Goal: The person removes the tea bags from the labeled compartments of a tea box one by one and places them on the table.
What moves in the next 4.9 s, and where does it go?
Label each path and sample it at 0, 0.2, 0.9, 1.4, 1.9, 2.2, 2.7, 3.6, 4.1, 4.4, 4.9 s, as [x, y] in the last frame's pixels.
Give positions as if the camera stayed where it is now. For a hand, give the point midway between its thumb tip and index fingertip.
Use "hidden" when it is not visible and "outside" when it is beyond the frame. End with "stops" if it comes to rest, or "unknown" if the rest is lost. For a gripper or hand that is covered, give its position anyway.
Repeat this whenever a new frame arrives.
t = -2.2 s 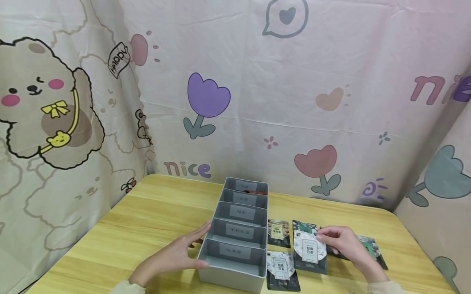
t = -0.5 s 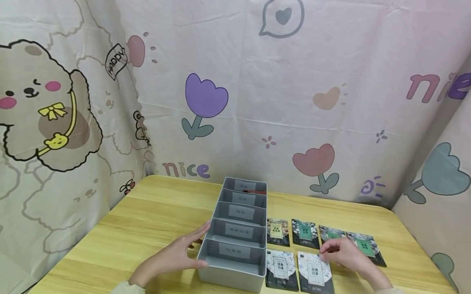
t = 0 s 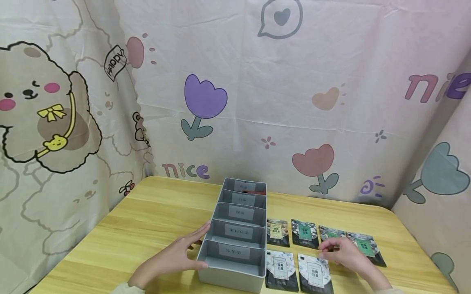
right hand: [317, 258] [316, 257] [300, 233] [281, 195] [265, 188] [258, 190] [256, 196] [257, 195] [257, 191] [258, 187] [254, 182]

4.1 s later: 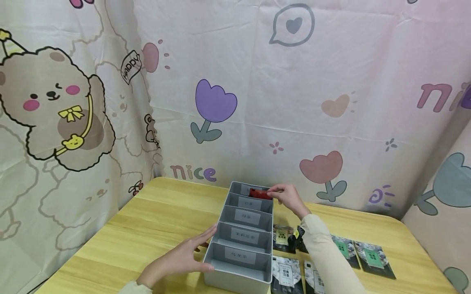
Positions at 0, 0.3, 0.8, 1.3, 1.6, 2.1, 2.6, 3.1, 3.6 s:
red and black tea bag: [261, 194] [261, 193] [257, 194] [256, 197] [259, 200] [269, 213] [278, 222] [293, 238] [303, 249]
right hand: [263, 195] [265, 191] [261, 185] [260, 188] [263, 190] [274, 202] [284, 212] [300, 228] [308, 235]

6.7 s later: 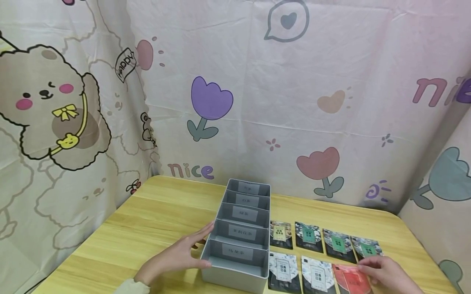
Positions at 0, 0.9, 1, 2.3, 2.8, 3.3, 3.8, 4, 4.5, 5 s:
red and black tea bag: [352, 280] hidden hidden [341, 264] stops

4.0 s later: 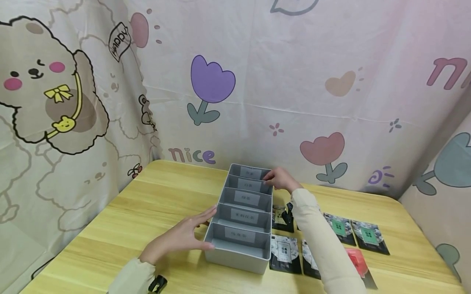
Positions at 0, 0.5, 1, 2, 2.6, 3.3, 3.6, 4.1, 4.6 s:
red and black tea bag: hidden [261, 180] [259, 175] [261, 169] [270, 182] [288, 212] [298, 217] [323, 228] [357, 240]
right hand: [260, 184] [261, 184] [261, 178] [264, 163] [273, 172] [293, 200] [302, 206] [329, 215] [362, 228]

